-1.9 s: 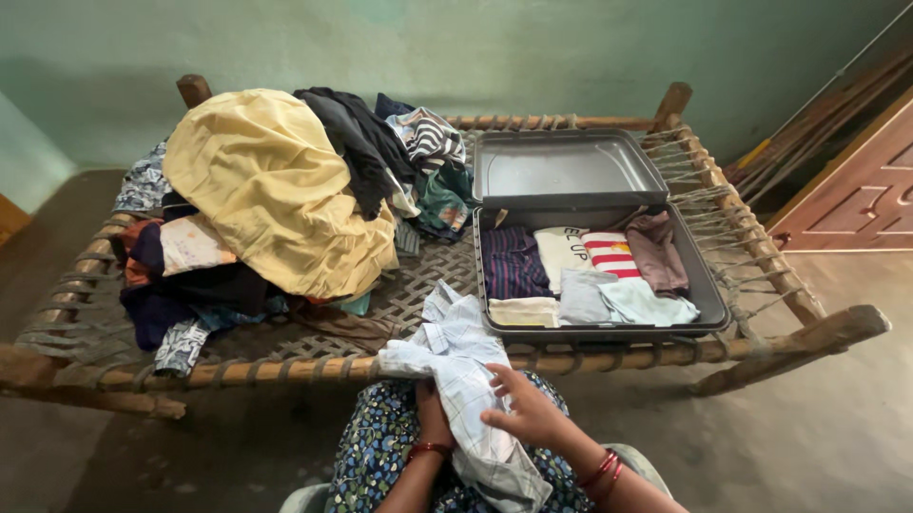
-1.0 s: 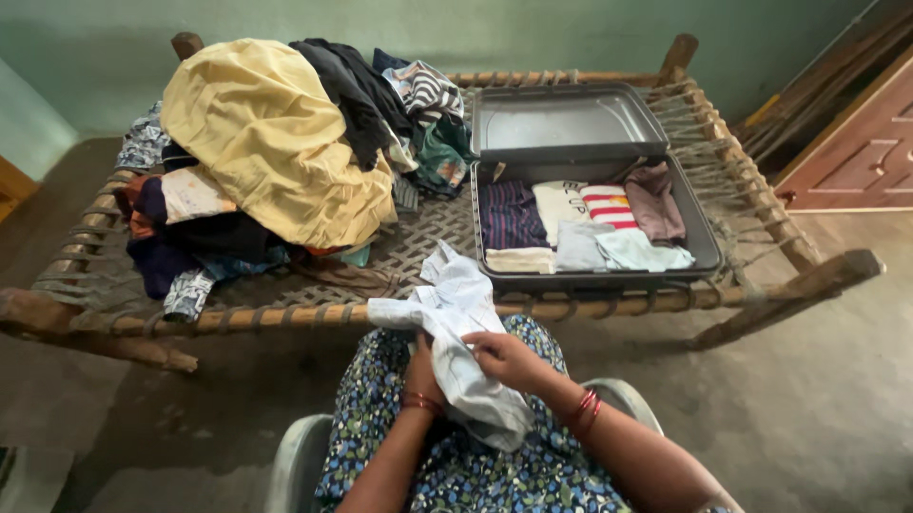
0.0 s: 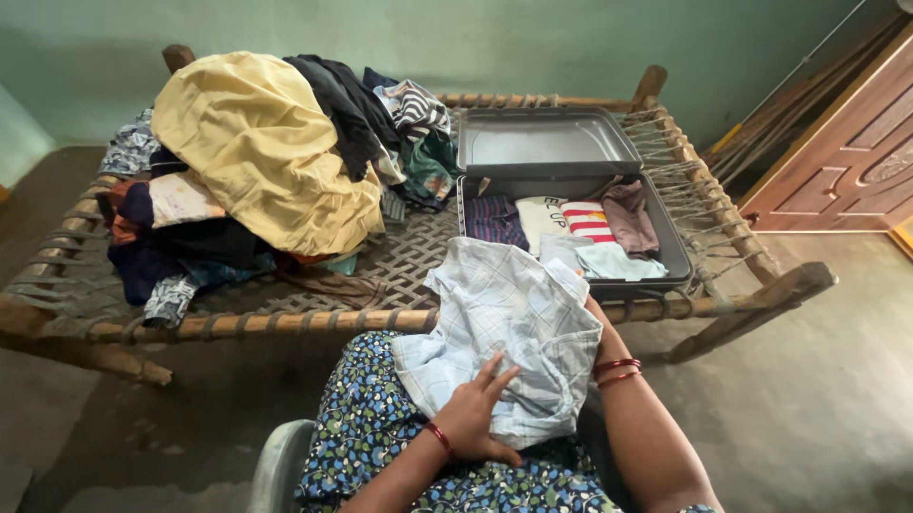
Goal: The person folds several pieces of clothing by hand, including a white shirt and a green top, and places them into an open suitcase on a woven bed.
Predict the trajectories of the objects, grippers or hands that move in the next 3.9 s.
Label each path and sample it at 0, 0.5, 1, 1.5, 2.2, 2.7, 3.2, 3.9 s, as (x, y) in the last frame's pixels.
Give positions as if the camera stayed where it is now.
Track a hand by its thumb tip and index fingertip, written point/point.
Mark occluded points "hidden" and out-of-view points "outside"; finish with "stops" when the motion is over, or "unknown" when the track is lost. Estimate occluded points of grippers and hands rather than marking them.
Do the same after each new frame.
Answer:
pale blue-white checked shirt: (502, 335) (504, 340) (496, 337) (417, 305) (445, 298) (452, 309) (455, 311) (438, 377)
left hand: (517, 458)/(512, 374) (472, 431)/(465, 372) (413, 338)/(416, 316) (404, 328)/(385, 307) (449, 367)/(443, 345) (472, 374)/(466, 350) (342, 311)/(351, 306) (328, 332)/(306, 319)
right hand: (575, 271)/(543, 280) (549, 292)/(540, 288) (540, 315)/(540, 289) (528, 311)/(524, 300) (575, 264)/(573, 267) (489, 373)/(484, 352) (574, 360)/(568, 348) (520, 269)/(524, 269)

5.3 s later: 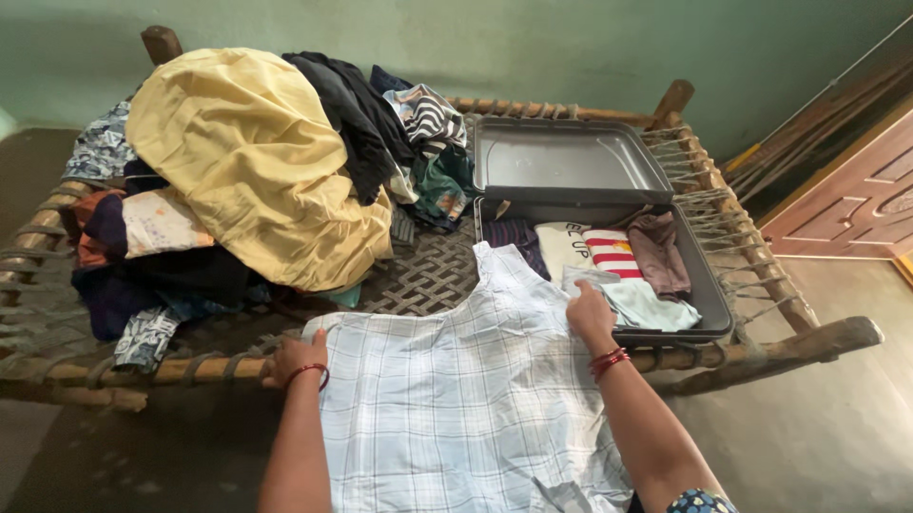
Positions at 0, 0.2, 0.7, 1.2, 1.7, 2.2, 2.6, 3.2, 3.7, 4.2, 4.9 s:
pale blue-white checked shirt: (459, 399) (456, 395) (455, 385) (450, 368) (454, 378) (446, 411) (451, 403) (462, 406) (465, 404) (470, 406) (476, 408)
left hand: (322, 331)/(296, 344) (330, 325)/(313, 339) (338, 317)/(325, 315) (318, 305)/(307, 318) (425, 330)/(403, 309) (392, 379)/(364, 353) (377, 450)/(353, 419) outside/(457, 484) (419, 500)/(441, 482) (418, 500)/(433, 492) outside/(402, 505)
right hand: (570, 299)/(576, 281) (547, 296)/(557, 278) (522, 272)/(539, 280) (554, 258)/(559, 269) (477, 334)/(479, 306) (511, 393)/(523, 365) (530, 447)/(518, 448) outside (609, 453)/(618, 439) (616, 448)/(614, 436) (661, 441)/(652, 431)

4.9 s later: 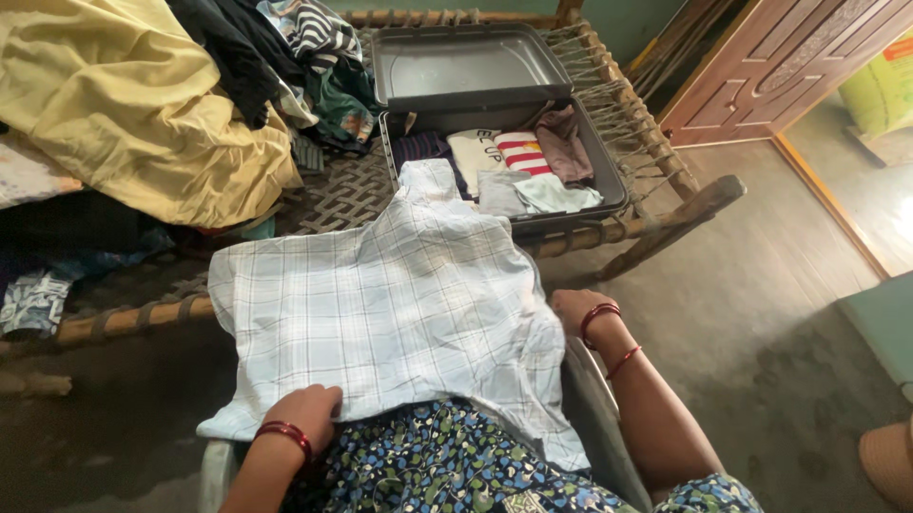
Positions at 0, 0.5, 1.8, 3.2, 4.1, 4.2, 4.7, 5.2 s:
pale blue-white checked shirt: (392, 313) (389, 313) (387, 323) (375, 288) (378, 288) (377, 288) (374, 279) (367, 285)
left hand: (327, 417)/(332, 410) (323, 423)/(328, 414) (312, 461)/(272, 407) (244, 384)/(228, 352) (251, 323)/(236, 312) (234, 314)/(225, 304) (373, 345)/(368, 310) (340, 328)/(312, 300)
right hand: (563, 312)/(557, 307) (542, 319)/(546, 320) (532, 384)/(534, 374) (492, 291)/(498, 293) (488, 261)/(492, 260) (490, 259)/(489, 255) (447, 309)/(435, 298) (478, 259)/(486, 245)

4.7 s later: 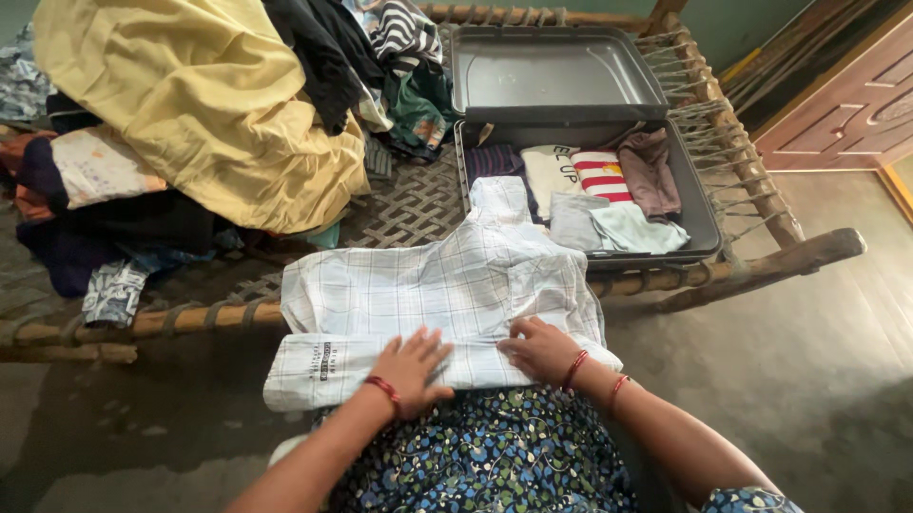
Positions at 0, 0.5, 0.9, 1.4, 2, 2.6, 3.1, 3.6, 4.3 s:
pale blue-white checked shirt: (445, 311) (435, 314) (441, 311) (435, 317) (452, 319) (448, 314) (450, 310) (443, 313) (441, 343)
left hand: (440, 386)/(436, 344) (408, 362)/(379, 324) (400, 354)/(371, 319) (392, 353)/(363, 318) (334, 276)/(317, 256) (335, 259)/(327, 254) (315, 264)/(305, 256) (302, 275)/(299, 264) (305, 298)/(300, 300)
right hand: (518, 352)/(507, 338) (554, 298)/(561, 282) (538, 362)/(523, 349) (531, 364)/(514, 342) (542, 223)/(546, 212) (515, 213)/(527, 205) (572, 184)/(574, 173) (589, 204)/(590, 196) (583, 315)/(595, 320)

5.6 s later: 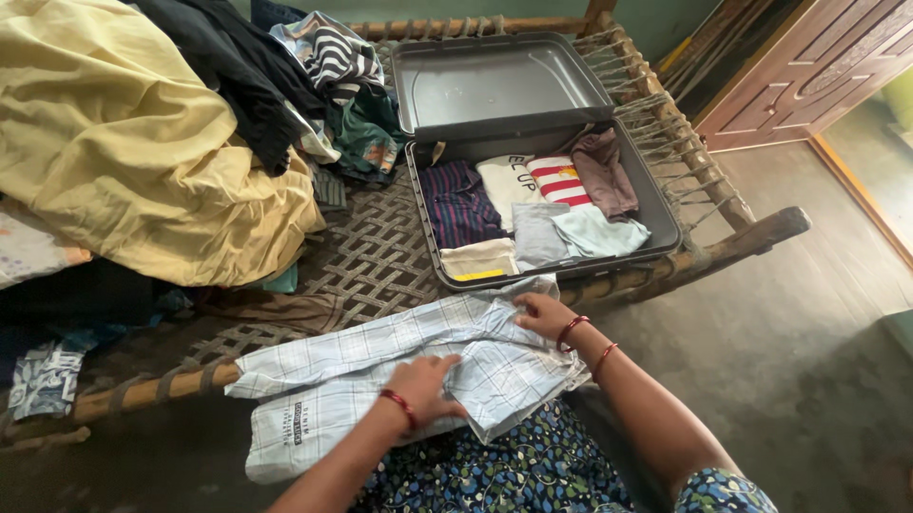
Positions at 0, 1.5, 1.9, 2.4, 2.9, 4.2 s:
pale blue-white checked shirt: (421, 363) (417, 377) (404, 380) (407, 376) (432, 389) (414, 370)
left hand: (460, 410)/(452, 357) (501, 358)/(499, 346) (472, 342)/(451, 314) (477, 351)/(468, 307) (440, 338)/(436, 322) (278, 382)/(286, 393)
right hand: (517, 320)/(518, 300) (548, 297)/(544, 292) (517, 330)/(514, 288) (561, 326)/(544, 334) (509, 340)/(500, 329) (494, 351)/(486, 327)

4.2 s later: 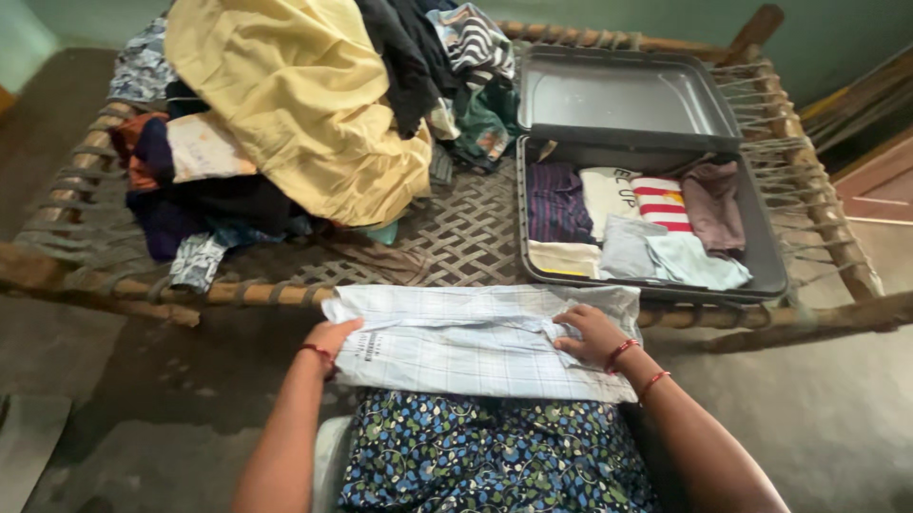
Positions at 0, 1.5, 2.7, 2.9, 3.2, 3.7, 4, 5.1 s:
pale blue-white checked shirt: (478, 342) (419, 408) (529, 411) (530, 406) (533, 401) (518, 405) (524, 411) (521, 401)
left hand: (360, 318)/(362, 331) (252, 379)/(254, 386) (511, 342)/(514, 332) (494, 438)/(475, 366) (482, 506)/(480, 409) (502, 338)/(493, 337) (493, 329)/(482, 337) (455, 345)/(427, 349)
right hand: (558, 345)/(555, 322) (541, 364)/(559, 332) (580, 371)/(568, 350) (591, 387)/(584, 352) (605, 390)/(603, 358) (539, 419)/(543, 366) (560, 390)/(564, 351) (530, 484)/(524, 422)

